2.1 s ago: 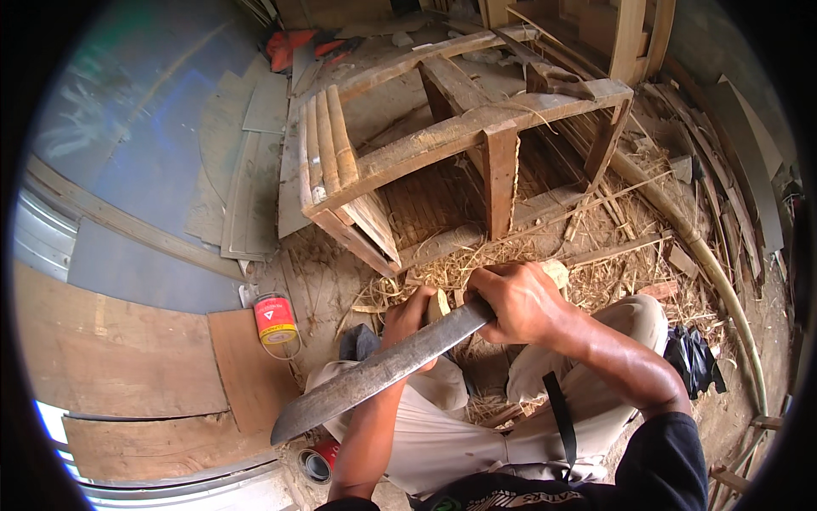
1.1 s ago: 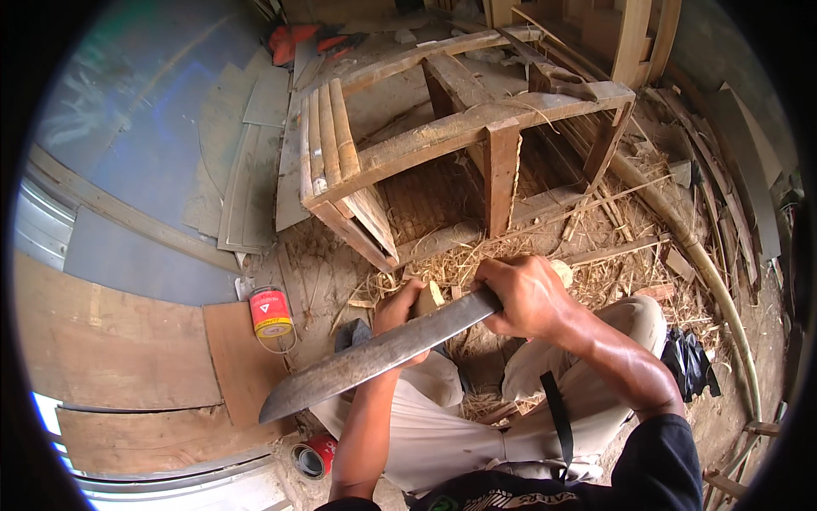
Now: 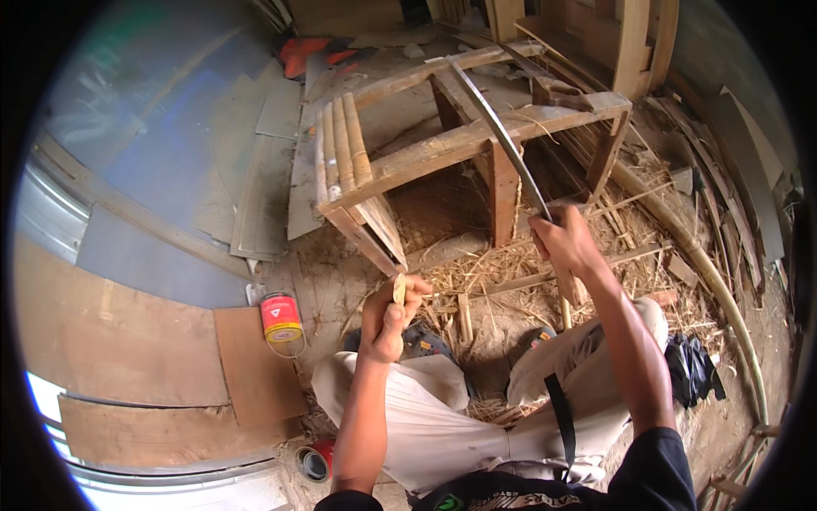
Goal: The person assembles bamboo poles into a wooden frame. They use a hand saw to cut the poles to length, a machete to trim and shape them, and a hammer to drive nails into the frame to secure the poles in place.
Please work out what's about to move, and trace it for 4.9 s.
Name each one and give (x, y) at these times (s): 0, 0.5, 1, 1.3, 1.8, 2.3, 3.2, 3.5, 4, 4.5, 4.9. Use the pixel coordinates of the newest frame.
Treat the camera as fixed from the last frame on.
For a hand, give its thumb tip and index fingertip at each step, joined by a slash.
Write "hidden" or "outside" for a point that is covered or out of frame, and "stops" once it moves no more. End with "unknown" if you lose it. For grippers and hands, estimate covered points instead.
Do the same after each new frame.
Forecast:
machete with wooden handle: (521, 169) (510, 179) (493, 192) (459, 167) (441, 170) (447, 165) (439, 184) (440, 183) (527, 146) (536, 210) (554, 200)
split bamboo slat: (398, 299) (326, 218) (339, 184) (339, 181) (341, 179) (342, 179) (337, 184) (336, 180) (376, 155) (429, 258) (437, 244)
left hand: (396, 309)/(427, 291) (397, 155)/(394, 147) (424, 162)/(419, 153) (416, 161)/(415, 151) (415, 159)/(412, 150) (414, 159)/(411, 151) (409, 164)/(406, 156) (410, 161)/(408, 152) (384, 145)/(385, 147) (396, 201)/(417, 188) (444, 225)/(456, 219)
right hand: (535, 218)/(543, 236) (508, 226)/(520, 220) (494, 236)/(506, 230) (456, 198)/(467, 200) (439, 190)/(449, 192) (443, 189)/(452, 195) (436, 207)/(450, 213) (436, 205)/(452, 211) (522, 191)/(538, 178) (536, 241)/(553, 257) (548, 248)/(553, 253)

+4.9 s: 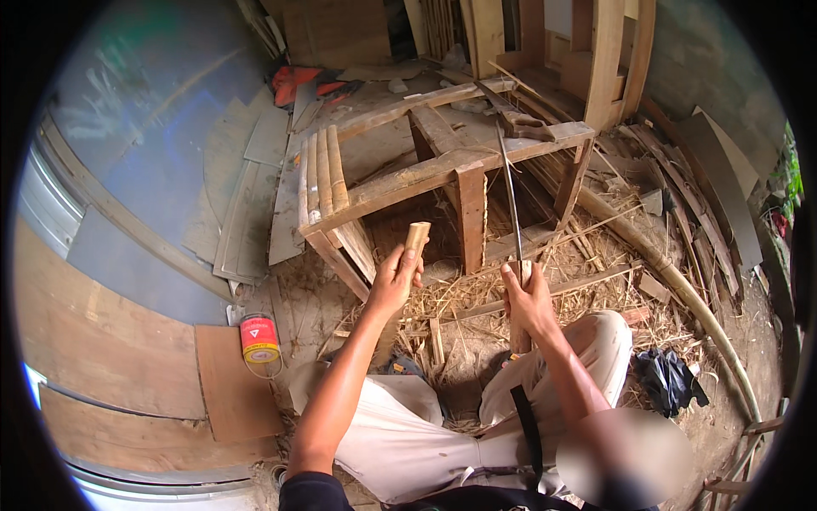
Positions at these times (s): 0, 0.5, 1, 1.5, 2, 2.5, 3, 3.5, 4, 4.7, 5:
machete with wooden handle: (514, 224) (488, 237) (462, 222) (434, 202) (442, 197) (446, 192) (437, 208) (435, 216) (432, 208) (444, 197) (438, 194)
split bamboo slat: (406, 266) (317, 204) (327, 207) stops
left hand: (412, 247)/(424, 243) (406, 184)/(392, 179) (403, 187)/(387, 181) (404, 188)/(390, 183) (400, 187)/(389, 181) (398, 187)/(385, 183) (397, 187)/(384, 183) (394, 188)/(382, 182) (390, 195)/(392, 176) (399, 186)/(394, 179) (387, 169)/(379, 177)
right hand: (509, 268)/(516, 273) (485, 284)/(493, 288) (461, 268)/(469, 270) (433, 237)/(445, 240) (440, 237)/(451, 238) (441, 238)/(451, 241) (438, 244)/(450, 245) (435, 246)/(447, 249) (434, 246)/(447, 249) (444, 236)/(452, 238) (443, 234)/(452, 238)

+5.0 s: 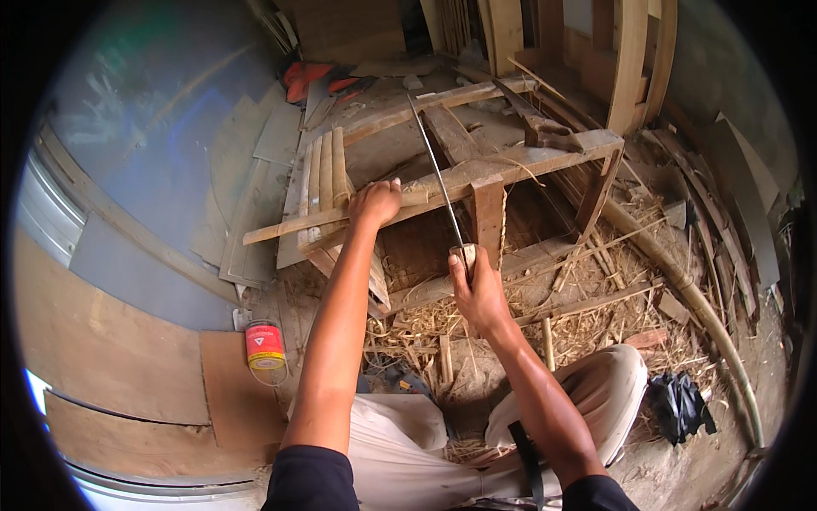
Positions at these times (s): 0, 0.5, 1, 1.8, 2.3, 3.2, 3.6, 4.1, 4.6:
machete with wooden handle: (451, 211) (447, 237) (443, 232) (462, 207) (448, 207) (436, 230) (438, 229) (508, 210) (517, 315)
split bamboo slat: (334, 215) (334, 214) (335, 213) (333, 212) (333, 205) (332, 205) (332, 208) (329, 208) (338, 247)
left hand: (395, 179)/(387, 186) (397, 182)/(391, 191) (397, 181)/(392, 190) (406, 199)/(400, 191) (400, 186)/(395, 186) (405, 194)/(396, 191) (402, 193)/(395, 191) (399, 199)/(397, 192) (372, 273)/(386, 254)
right hand: (455, 258)/(465, 261) (456, 276)/(469, 272) (452, 276)/(467, 280) (449, 259)/(460, 260) (435, 255)/(446, 261) (429, 268)/(436, 271) (430, 272)/(440, 274) (484, 256)/(486, 253) (503, 327)/(519, 333)

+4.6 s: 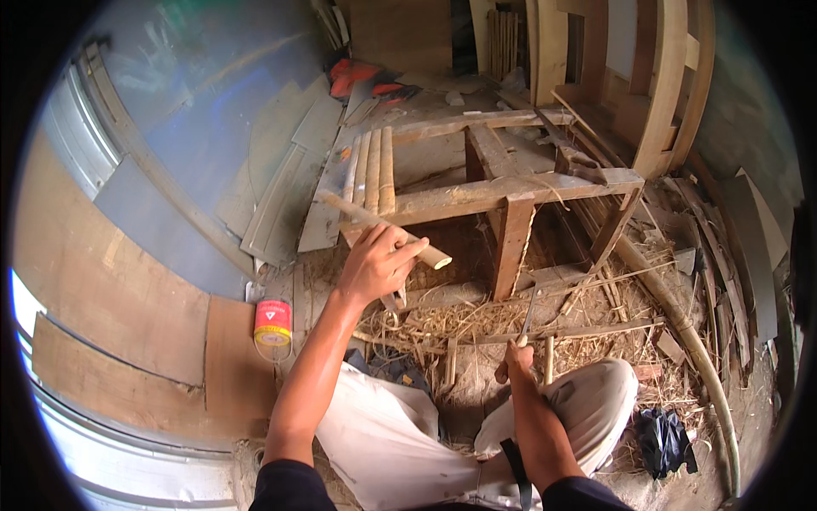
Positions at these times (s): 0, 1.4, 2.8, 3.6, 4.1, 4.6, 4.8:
split bamboo slat: (383, 229) (403, 166) stops
left hand: (408, 259)/(426, 243) (385, 209)/(381, 199) (393, 221)/(389, 200) (383, 231)/(385, 204) (379, 314)/(384, 308) (346, 378)/(332, 376) (345, 380)/(335, 386)
right hand: (509, 341)/(523, 349) (414, 198)/(418, 199) (411, 228)/(418, 197) (419, 226)/(432, 199) (452, 313)/(458, 315) (401, 338)/(407, 338) (401, 358)/(410, 356)

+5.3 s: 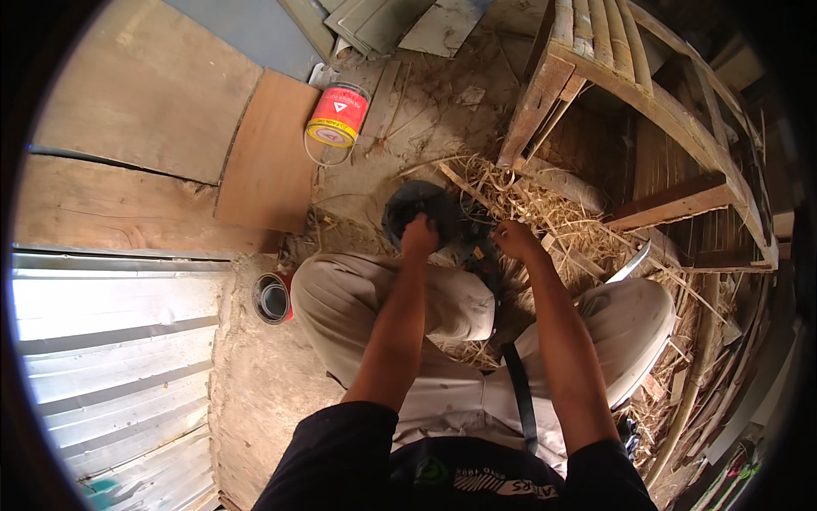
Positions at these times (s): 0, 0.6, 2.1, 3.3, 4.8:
small dark plastic bag of nails: (421, 213) (412, 213) (410, 217) (417, 218) (406, 219)
left hand: (435, 221)/(430, 220) (426, 210)/(426, 206) (418, 208)/(416, 206) (419, 181)/(419, 175) (406, 218)/(408, 211)
right hand: (490, 235)/(497, 236) (487, 236)/(493, 237) (489, 241)/(496, 241) (493, 214)/(499, 215) (479, 229)/(487, 233)

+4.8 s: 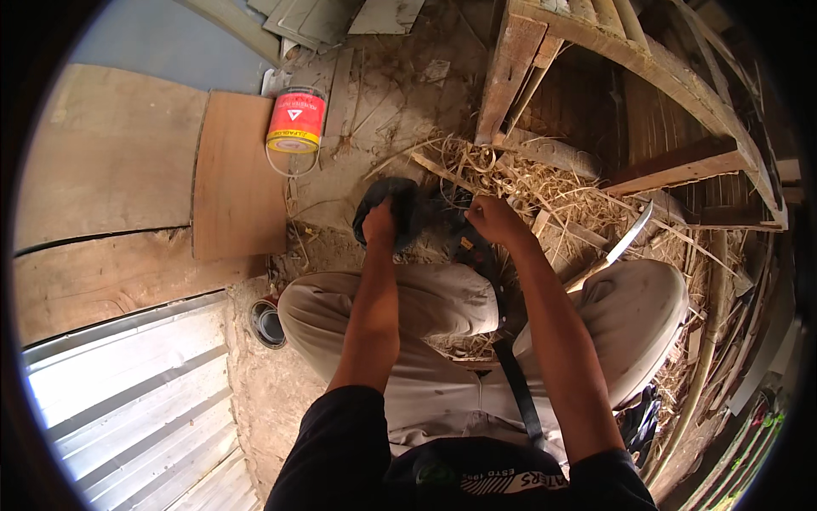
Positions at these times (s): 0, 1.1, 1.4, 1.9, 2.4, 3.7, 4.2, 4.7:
small metal nail: hidden hidden hidden hidden (367, 193) (579, 236) (585, 234) (642, 225)
left hand: (388, 211)/(390, 202) (389, 194)/(385, 194) (394, 197)/(388, 196) (377, 191)/(375, 192) (361, 190)/(363, 192) (586, 232)/(583, 224) (591, 234)/(589, 221) (641, 230)/(640, 215)
right hand: (465, 214)/(474, 215) (473, 219)/(482, 218) (476, 221)/(485, 220) (466, 209)/(474, 209) (466, 201)/(475, 199) (616, 271)/(621, 283) (622, 267)/(608, 268) (624, 273)/(616, 272)

